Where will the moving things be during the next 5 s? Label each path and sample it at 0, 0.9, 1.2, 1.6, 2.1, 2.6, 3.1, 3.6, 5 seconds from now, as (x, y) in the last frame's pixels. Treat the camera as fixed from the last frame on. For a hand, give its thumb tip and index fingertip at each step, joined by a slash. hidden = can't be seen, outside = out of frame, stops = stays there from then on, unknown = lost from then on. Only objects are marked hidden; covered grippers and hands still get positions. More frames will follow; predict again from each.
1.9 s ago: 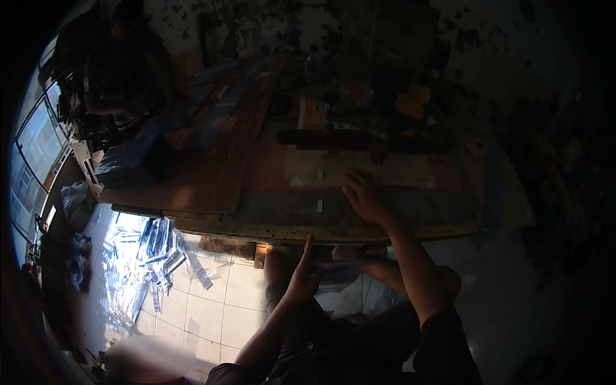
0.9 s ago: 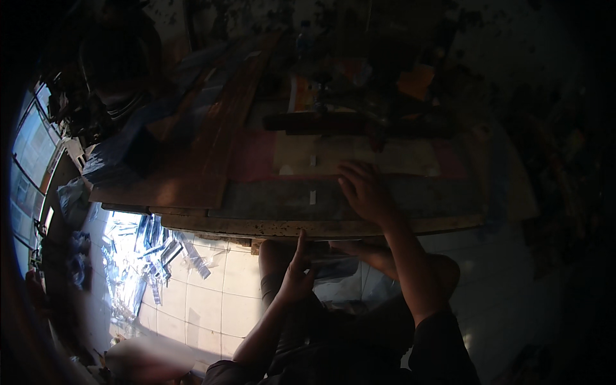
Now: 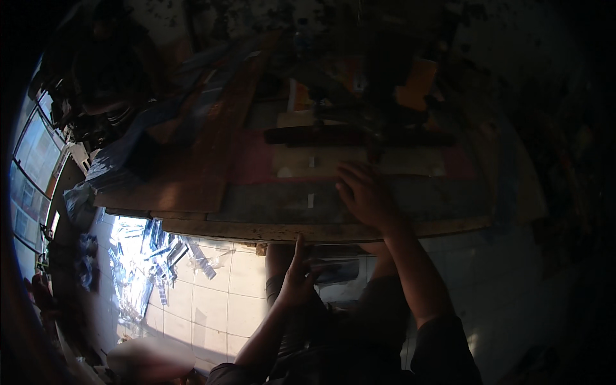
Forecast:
clear plastic sheet: (336, 270) (332, 270) (334, 270) (333, 270) (330, 272) (337, 272) (339, 272) (341, 284) (364, 304)
left hand: (318, 269)/(297, 238) (317, 269)/(296, 238) (317, 269)/(297, 236) (318, 271)/(298, 237) (315, 271)/(292, 239) (319, 271)/(298, 239) (321, 270)/(299, 237) (326, 278)/(306, 236) (347, 297)/(349, 264)
right hand: (340, 186)/(340, 170) (532, 371)/(478, 380) (542, 368)/(482, 380) (534, 371)/(475, 379) (497, 332)/(436, 339) (398, 245)/(414, 227) (396, 241)/(415, 227) (391, 243)/(387, 222) (417, 183)/(423, 156)

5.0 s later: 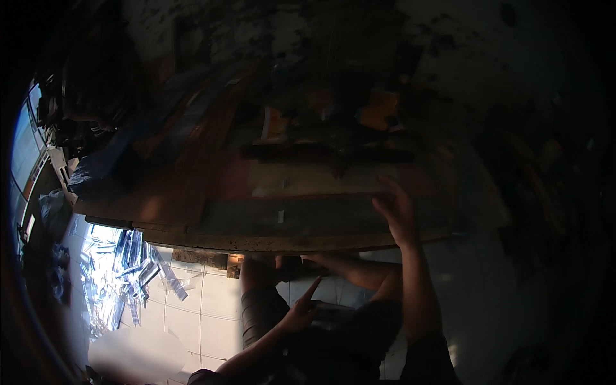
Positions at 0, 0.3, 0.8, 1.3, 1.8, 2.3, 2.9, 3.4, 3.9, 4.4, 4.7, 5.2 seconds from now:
clear plastic sheet: (333, 315) (331, 312) (326, 309) (326, 300) (330, 272) (350, 276) (350, 289) (368, 306) (367, 337) (261, 294) (285, 222) (330, 264)
left hand: (317, 309)/(317, 278) (315, 310)/(315, 280) (314, 300)/(306, 266) (309, 291)/(306, 256) (308, 265)/(318, 245) (322, 268)/(337, 252) (327, 274)/(338, 253) (317, 294)/(332, 299) (300, 304)/(318, 300) (193, 288)/(182, 242) (284, 243)/(273, 215) (329, 284)/(325, 265)
right hand: (374, 200)/(379, 177) (380, 190)/(381, 165) (442, 133)/(388, 130) (490, 150)/(425, 133) (388, 362)/(376, 363) (366, 281)/(377, 260) (370, 272)/(365, 264) (399, 289)/(389, 279) (446, 344)/(445, 345) (366, 320)/(359, 314) (332, 313)/(328, 307) (356, 295)/(351, 284)

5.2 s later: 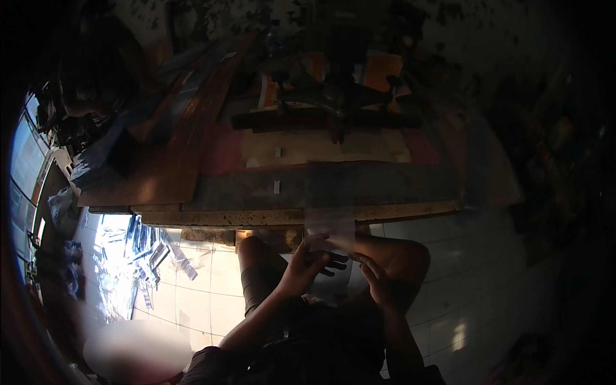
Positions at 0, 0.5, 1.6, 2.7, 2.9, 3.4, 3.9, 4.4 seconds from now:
clear plastic sheet: (330, 236) (329, 232) (329, 238) (447, 275) (447, 303) (438, 282) (392, 295) (382, 293)
left hand: (327, 257)/(324, 237) (324, 260)/(325, 254) (325, 278)/(328, 276) (362, 322)/(367, 312) (381, 337)/(387, 330) (370, 345)/(379, 336) (363, 332)/(368, 325) (366, 325)/(368, 316)
right hand: (358, 268)/(353, 257) (339, 249)/(335, 244) (315, 194)/(318, 171) (479, 283)/(490, 276) (502, 304)/(507, 296) (468, 272)/(473, 274) (419, 279)/(423, 279) (406, 290)/(409, 289)

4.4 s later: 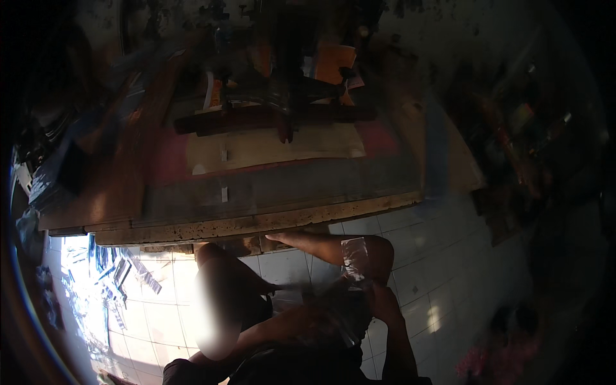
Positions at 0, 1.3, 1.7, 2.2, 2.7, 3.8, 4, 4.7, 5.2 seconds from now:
clear plastic sheet: (345, 289) (345, 247) (304, 232) (296, 252) stops
left hand: (333, 324)/(334, 314) (292, 307)/(295, 303) (301, 287)/(296, 258) (293, 289)/(283, 266) stops
right hand: (369, 282)/(373, 280) (397, 210)/(403, 184) (324, 228)/(335, 192) (288, 216)/(289, 192) (285, 213)/(287, 195) (284, 212)/(286, 195) stops

